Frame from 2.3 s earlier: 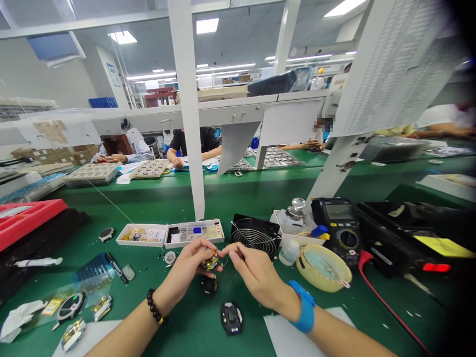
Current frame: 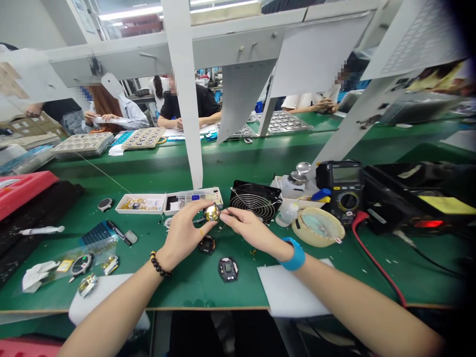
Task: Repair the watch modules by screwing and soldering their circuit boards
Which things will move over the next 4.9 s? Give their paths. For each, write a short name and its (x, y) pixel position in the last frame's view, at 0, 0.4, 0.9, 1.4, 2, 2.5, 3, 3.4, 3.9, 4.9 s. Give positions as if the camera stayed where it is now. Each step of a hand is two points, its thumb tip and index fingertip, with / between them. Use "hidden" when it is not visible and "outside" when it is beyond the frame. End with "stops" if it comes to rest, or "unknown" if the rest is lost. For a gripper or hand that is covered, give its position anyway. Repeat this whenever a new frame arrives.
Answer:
gold watch circuit module: (212, 213) (216, 217) (217, 221) (216, 221) (217, 221) (217, 224) (219, 223) (219, 224) (213, 224) (212, 223)
black tweezers: (233, 214) (222, 207) (222, 207) (220, 208) (220, 210) (221, 211) (225, 210) (230, 217) (231, 217) (228, 213)
left hand: (214, 221)/(213, 204) (223, 230)/(216, 207) (226, 236)/(219, 210) (227, 240)/(217, 211) (228, 240)/(212, 215) (223, 234)/(216, 215) (224, 234)/(220, 217) (223, 234)/(221, 215) (215, 229)/(216, 215) (214, 227)/(215, 214)
right hand: (217, 214)/(219, 223) (221, 210)/(235, 229) (223, 213)/(239, 231) (220, 214)/(236, 229) (219, 215)/(231, 230) (222, 217)/(238, 230) (227, 216)/(246, 231) (226, 215)/(247, 232) (216, 220)/(219, 219) (219, 216)/(217, 218)

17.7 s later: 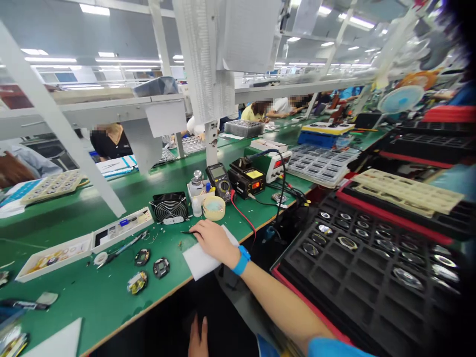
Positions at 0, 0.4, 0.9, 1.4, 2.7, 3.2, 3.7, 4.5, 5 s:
blue-handled soldering iron: (257, 156) (257, 156) (271, 148) (251, 211) (190, 245) (191, 241) (191, 242) (201, 241) (203, 239)
left hand: (206, 318)/(200, 312) (201, 321)/(198, 314) (202, 318)/(202, 312) (174, 338)/(186, 331) (144, 292)/(138, 274) unknown
right hand: (195, 235)/(189, 234) (251, 158)/(252, 161) (257, 140)/(256, 142) (238, 217)/(239, 209) (178, 245)/(172, 238) (178, 240)/(174, 234) (178, 241)/(174, 235) (181, 240)/(179, 234) (180, 238)/(179, 233)

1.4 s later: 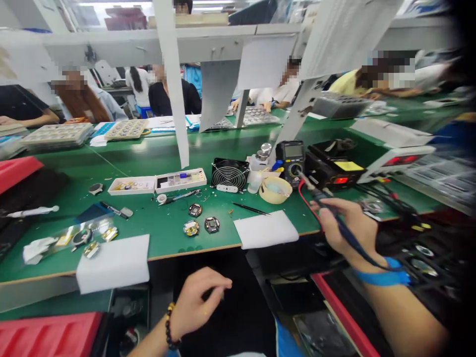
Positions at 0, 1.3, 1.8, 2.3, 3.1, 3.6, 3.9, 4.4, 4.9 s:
blue-handled soldering iron: (327, 206) (243, 216) (245, 213) (244, 214) (254, 216) (256, 215) (256, 213) (267, 211) (249, 219)
left hand: (222, 284)/(232, 284) (196, 238)/(193, 222) unknown
right hand: (321, 207)/(323, 199) (242, 212)/(238, 204) (243, 207)/(241, 200) (243, 209)/(239, 202) (244, 209)/(241, 202) (244, 206)/(241, 201) (242, 205)/(238, 198) (243, 207)/(247, 205) (222, 219)/(228, 218)

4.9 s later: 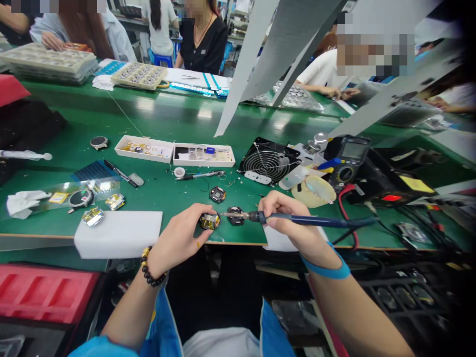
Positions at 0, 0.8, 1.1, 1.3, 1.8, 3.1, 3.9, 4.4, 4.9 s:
blue-handled soldering iron: (279, 218) (272, 211) (270, 209) (270, 208) (269, 208) (282, 205) (298, 215) (299, 220) (286, 241)
left hand: (210, 228)/(215, 215) (211, 229)/(219, 213) (210, 230)/(217, 214) (210, 230)/(218, 214) (211, 230)/(216, 217) (204, 226)/(218, 203) (215, 222)/(215, 208) stops
right hand: (264, 218)/(269, 218) (259, 216)/(260, 213) (257, 214)/(259, 212) (256, 214)/(258, 212) (256, 212)/(256, 209) (272, 207)/(274, 204) (281, 213)/(283, 211) (285, 216)/(286, 216) (273, 237)/(276, 238)

